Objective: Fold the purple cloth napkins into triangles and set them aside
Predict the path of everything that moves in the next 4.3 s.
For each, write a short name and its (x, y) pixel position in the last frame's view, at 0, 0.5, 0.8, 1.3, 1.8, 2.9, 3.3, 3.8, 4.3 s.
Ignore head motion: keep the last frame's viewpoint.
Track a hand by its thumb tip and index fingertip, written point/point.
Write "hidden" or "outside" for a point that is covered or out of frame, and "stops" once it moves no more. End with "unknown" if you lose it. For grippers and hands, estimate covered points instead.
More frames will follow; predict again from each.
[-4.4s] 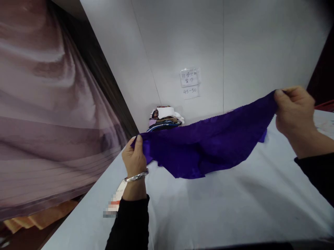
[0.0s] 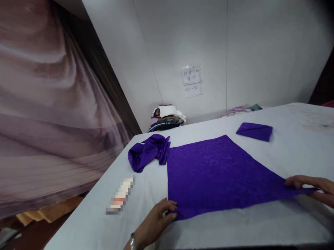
purple cloth napkin: (211, 172) (217, 171) (209, 164) (208, 162) (207, 162) (207, 166) stops
left hand: (176, 215)/(176, 216) (171, 168)/(171, 172) unknown

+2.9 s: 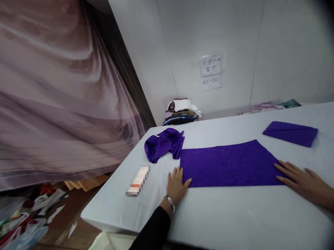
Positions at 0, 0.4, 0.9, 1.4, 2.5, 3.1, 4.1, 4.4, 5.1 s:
purple cloth napkin: (227, 165) (227, 165) (227, 165) (227, 165) (227, 165) (227, 165) (227, 165) (227, 165) (227, 172)
left hand: (190, 179)/(182, 168) (219, 168)/(214, 158) (192, 155)/(185, 150) (191, 155)/(184, 151) (225, 183)/(216, 168) (207, 165)/(201, 157) (187, 157)/(184, 152) (189, 175)/(187, 165) (185, 186)/(193, 179)
right hand: (280, 183)/(269, 169) (225, 176)/(220, 163) (228, 152)/(227, 146) (260, 152)/(263, 146) (226, 187)/(221, 171) (226, 171)/(224, 159) (270, 160)/(267, 152) (281, 176)/(275, 163) (283, 183)/(265, 174)

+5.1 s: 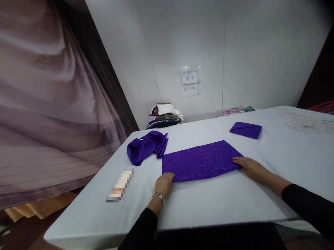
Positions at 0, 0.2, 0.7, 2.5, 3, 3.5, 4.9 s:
purple cloth napkin: (201, 161) (201, 162) (209, 161) (228, 155) (228, 158) (228, 160) (209, 160)
left hand: (169, 182)/(176, 175) (167, 183)/(175, 177) (160, 164)/(159, 162) (233, 141)/(223, 135) (213, 156)/(207, 149) (212, 156)/(207, 151) (186, 166)/(185, 166)
right hand: (242, 167)/(231, 163) (244, 166)/(236, 164) (261, 146)/(260, 142) (238, 140)/(228, 144) (236, 152)/(230, 146) (240, 151)/(242, 145) (227, 153)/(223, 148)

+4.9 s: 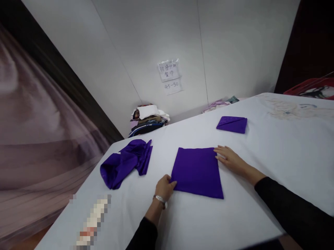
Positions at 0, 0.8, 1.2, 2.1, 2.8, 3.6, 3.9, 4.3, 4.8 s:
purple cloth napkin: (197, 170) (198, 172) (198, 172) (198, 172) (196, 174) (196, 174) (196, 174) (195, 173) (184, 173)
left hand: (174, 180)/(172, 180) (189, 177)/(184, 167) (174, 174)/(171, 167) (171, 181)/(170, 176) (171, 191)/(172, 187) (172, 191)/(172, 188) (175, 185)/(173, 185) (181, 170)/(177, 171) (173, 182)/(171, 181)
right hand: (216, 157)/(212, 151) (216, 158)/(215, 150) (220, 149)/(218, 148) (216, 151)/(214, 150) (177, 194)/(169, 179) (181, 163)/(180, 154) (197, 203)/(188, 184) (218, 194)/(203, 186) (207, 167)/(200, 168)

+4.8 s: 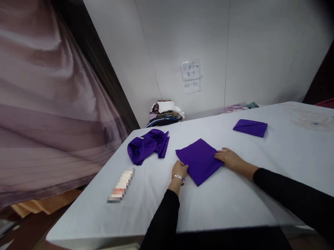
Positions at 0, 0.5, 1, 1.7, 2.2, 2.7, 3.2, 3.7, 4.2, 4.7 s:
purple cloth napkin: (200, 160) (207, 161) stops
left hand: (188, 167)/(186, 166) (181, 170)/(181, 171) (179, 167)/(183, 164) (195, 176)/(197, 170) (205, 170)/(200, 160) unknown
right hand: (222, 160)/(214, 160) (224, 171)/(216, 165) (214, 187)/(207, 180) (223, 172)/(215, 166) (207, 156)/(205, 148) (209, 144)/(210, 140) (213, 155)/(213, 147) (211, 165)/(208, 155) stops

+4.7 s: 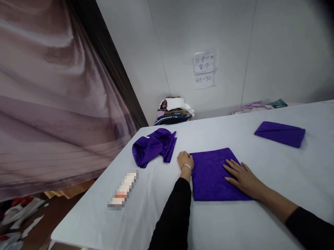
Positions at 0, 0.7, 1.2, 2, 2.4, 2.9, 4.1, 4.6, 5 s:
purple cloth napkin: (217, 174) (217, 174) (218, 175) (222, 187) (229, 176) (228, 179) (231, 182) (227, 177) (227, 178)
left hand: (190, 155)/(190, 157) (191, 164)/(194, 162) (192, 198)/(201, 189) (206, 210)/(214, 200) (201, 189)/(208, 185) (201, 187)/(207, 187) (208, 181)/(204, 168) (200, 175)/(199, 167) (199, 175)/(200, 168)
right hand: (226, 178)/(222, 165) (227, 179)/(223, 165) (224, 203)/(213, 189) (235, 213)/(221, 208) (259, 199)/(243, 191) (255, 208)/(239, 203) (240, 174)/(235, 170) (241, 170)/(237, 163) (240, 171)/(236, 163)

